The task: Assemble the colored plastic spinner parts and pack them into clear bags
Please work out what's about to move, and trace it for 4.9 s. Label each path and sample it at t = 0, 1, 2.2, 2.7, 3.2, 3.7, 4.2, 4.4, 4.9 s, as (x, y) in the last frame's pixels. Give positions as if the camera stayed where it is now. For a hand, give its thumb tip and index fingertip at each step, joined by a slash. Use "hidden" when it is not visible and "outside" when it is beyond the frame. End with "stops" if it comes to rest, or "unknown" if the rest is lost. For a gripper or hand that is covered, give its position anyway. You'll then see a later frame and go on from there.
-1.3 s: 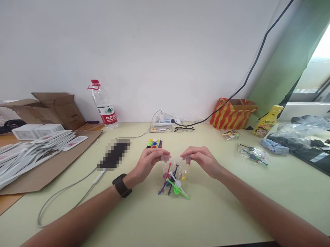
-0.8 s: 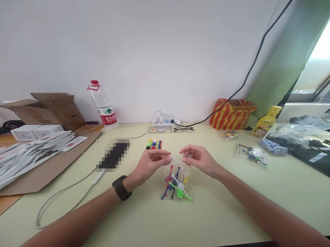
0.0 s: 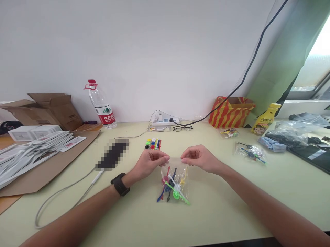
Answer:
clear bag of colored spinners: (174, 183) (177, 180) (175, 172) (174, 172) (174, 171) (177, 177) (173, 175) stops
left hand: (170, 159)/(170, 161) (170, 160)/(169, 157) (167, 155)/(168, 154) (168, 155)/(166, 155) (165, 154)/(166, 154) (171, 161)/(172, 154) (168, 158)/(166, 160) (168, 160)/(167, 160) (170, 159)/(170, 155)
right hand: (181, 162)/(182, 162) (181, 157)/(181, 157) (184, 153)/(180, 154) (183, 154)/(180, 153) (186, 154)/(180, 154) (176, 158)/(176, 162) (182, 158)/(183, 161) (185, 160)/(183, 162) (183, 161)/(181, 163)

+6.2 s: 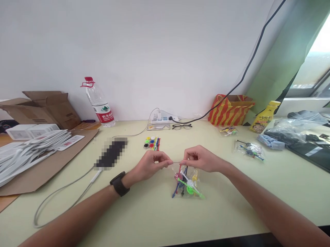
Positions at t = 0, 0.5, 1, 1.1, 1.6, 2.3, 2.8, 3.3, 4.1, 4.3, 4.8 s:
clear bag of colored spinners: (187, 182) (205, 144) (215, 143) (217, 143) (227, 142) stops
blue spinner disc: (152, 141) (152, 141) (152, 141) (153, 142) (160, 146) (169, 152) (168, 153) hidden hidden hidden (169, 149)
black spinner disc: (146, 145) (146, 145) (146, 145) (147, 146) (152, 150) (161, 155) (159, 156) hidden hidden hidden hidden
green spinner disc: (148, 139) (148, 139) hidden hidden hidden (165, 151) (163, 154) hidden hidden hidden hidden
yellow spinner disc: (153, 138) (153, 138) hidden hidden hidden (170, 148) (169, 149) (171, 145) stops
red spinner arrow: (159, 144) (159, 144) (159, 144) (159, 144) (167, 149) (180, 158) (180, 163) (183, 164) stops
blue spinner arrow: (157, 144) (157, 144) hidden hidden hidden (178, 160) (179, 162) hidden hidden hidden hidden
black spinner arrow: hidden hidden hidden hidden hidden (177, 164) (178, 166) (181, 163) (183, 159) (183, 156) (184, 155)
green spinner arrow: (155, 144) (155, 144) (155, 144) (155, 144) (155, 144) (155, 144) (155, 144) (155, 144) (165, 173) (168, 166) (171, 172)
yellow spinner arrow: (156, 144) (156, 144) (156, 144) (156, 144) (156, 144) (156, 144) (156, 144) (156, 144) (168, 151) (171, 152) (178, 156)
left hand: (172, 162)/(170, 165) (168, 164)/(166, 167) (155, 147)/(153, 139) (155, 148)/(151, 136) (165, 149)/(167, 141) (170, 155)/(173, 150) (168, 159)/(173, 155) (172, 169)/(177, 152) (172, 165)/(177, 164) (168, 161)/(178, 158) (169, 161)/(175, 159)
right hand: (181, 164)/(188, 166) (209, 136)/(213, 140) (211, 144)/(210, 143) (212, 142)/(214, 141) (184, 152)/(180, 146) (184, 159)/(181, 159) (185, 159)/(179, 159) (182, 161)/(174, 161) (185, 159)/(183, 162) (187, 156)/(186, 160) (189, 154)/(186, 158)

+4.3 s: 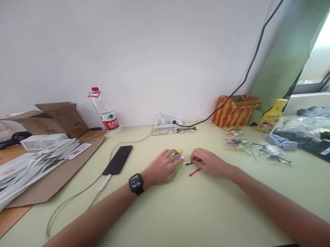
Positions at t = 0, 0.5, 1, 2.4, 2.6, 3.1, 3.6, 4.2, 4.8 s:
white spinner disc: hidden hidden (173, 176) hidden hidden (173, 169) (177, 168) (182, 168) (181, 164)
green spinner arrow: (177, 172) (180, 178) (180, 178) (189, 166) (191, 164) (189, 164) hidden hidden hidden
yellow spinner arrow: (185, 163) (187, 161) (190, 156) (190, 156) (189, 155) (189, 156) (190, 152) (192, 147) (191, 148)
left hand: (177, 167)/(187, 164) (178, 166)/(184, 165) (178, 176)/(172, 176) (180, 169)/(180, 170) (181, 170)/(183, 170) (173, 170)/(175, 168) (182, 171)/(185, 172) (184, 171)/(187, 171) (185, 172)/(187, 163)
right hand: (196, 161)/(195, 165) (198, 159)/(195, 163) (200, 156)/(196, 160) (200, 154)/(201, 158) (201, 151)/(202, 154) (198, 151)/(193, 149) (188, 158)/(189, 160) (195, 152)/(190, 157) (189, 157)/(189, 156)

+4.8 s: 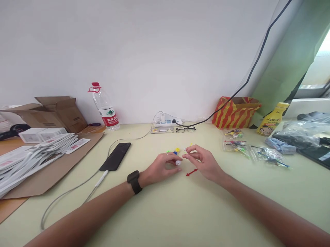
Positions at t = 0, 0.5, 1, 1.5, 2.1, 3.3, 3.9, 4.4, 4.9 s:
white spinner disc: (178, 163) (177, 161) (179, 162) (180, 158) (179, 157) (181, 161) (189, 152) (200, 151) (213, 149)
red spinner disc: hidden hidden hidden hidden hidden hidden (170, 157) (170, 158) (179, 157)
black spinner disc: hidden hidden hidden hidden hidden hidden (164, 159) (166, 162) (181, 152)
white spinner arrow: (186, 156) (182, 162) (183, 161) (182, 162) (180, 159) (183, 165) (191, 157) (202, 153) (214, 149)
left hand: (182, 171)/(184, 162) (180, 166)/(184, 161) (179, 164)/(183, 163) (180, 162)/(182, 157) (179, 160)/(179, 157) (182, 165)/(182, 162) (176, 162)/(179, 154) (168, 164)/(175, 158) (176, 167)/(183, 161)
right hand: (187, 156)/(187, 155) (185, 164)/(186, 168) (185, 162)/(186, 166) (189, 154)/(185, 148) (190, 152)/(201, 164) (183, 163)/(186, 163) (190, 153)/(189, 152) (212, 148)/(210, 146) (196, 172)/(196, 175)

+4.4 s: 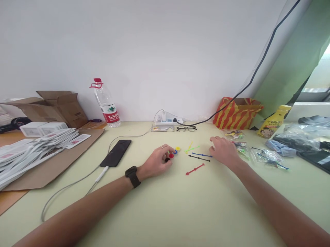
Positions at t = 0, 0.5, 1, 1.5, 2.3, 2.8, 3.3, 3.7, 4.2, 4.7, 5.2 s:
white spinner disc: (202, 150) (215, 149) stops
red spinner disc: (171, 156) (180, 156) (173, 161) (169, 156) (181, 162) (181, 162) (181, 162) (181, 162) (180, 160) (180, 162) (182, 156)
black spinner disc: (167, 160) (183, 150) stops
white spinner arrow: (204, 152) (216, 149) stops
red spinner arrow: (195, 169) (192, 172) (194, 172) (180, 176) (179, 163) (181, 162) (181, 163) (181, 163) (178, 162) (177, 163) (183, 159)
left hand: (169, 162)/(176, 156) (177, 166)/(184, 159) (177, 163)/(176, 162) (175, 156)/(170, 158) (184, 169)/(186, 162) (184, 164)/(186, 164) (181, 159)/(184, 164) (182, 161)/(185, 162) (182, 165)/(185, 160) (179, 165)/(182, 165) (183, 161)/(183, 158)
right hand: (213, 148)/(211, 146) (196, 171)/(196, 174) (195, 173)/(195, 176) (180, 172)/(181, 174) (185, 162)/(182, 164) (183, 165)/(181, 165) (184, 163)/(185, 163) (184, 162)/(184, 162) (186, 162)/(183, 163) (186, 162)/(185, 166) (192, 151)/(190, 144)

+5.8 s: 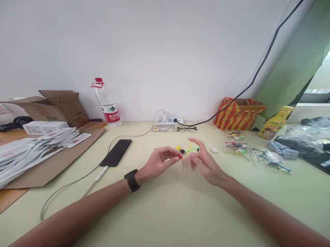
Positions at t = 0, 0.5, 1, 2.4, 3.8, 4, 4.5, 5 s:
red spinner disc: (180, 157) (182, 159) (182, 159) (181, 159) hidden hidden hidden (212, 149)
blue spinner disc: hidden hidden hidden hidden (174, 156) (176, 158) (178, 162) (178, 162)
red spinner arrow: (183, 162) (184, 162) (183, 160) (182, 161) hidden hidden hidden (213, 149)
blue spinner arrow: (207, 155) (207, 155) (207, 155) (207, 155) (203, 153) (204, 150) (195, 147) (177, 165)
left hand: (181, 160)/(181, 156) (183, 162)/(183, 159) (183, 165)/(184, 160) (182, 162)/(182, 159) (176, 160)/(175, 156) (181, 163)/(178, 158) (183, 168)/(180, 162) (183, 168)/(184, 160)
right hand: (193, 154)/(189, 144) (186, 158)/(188, 158) (184, 160)/(183, 160) (185, 157)/(187, 158) (208, 154)/(209, 157) (211, 150)/(211, 154) (194, 149)/(195, 151) (184, 162)/(178, 159)

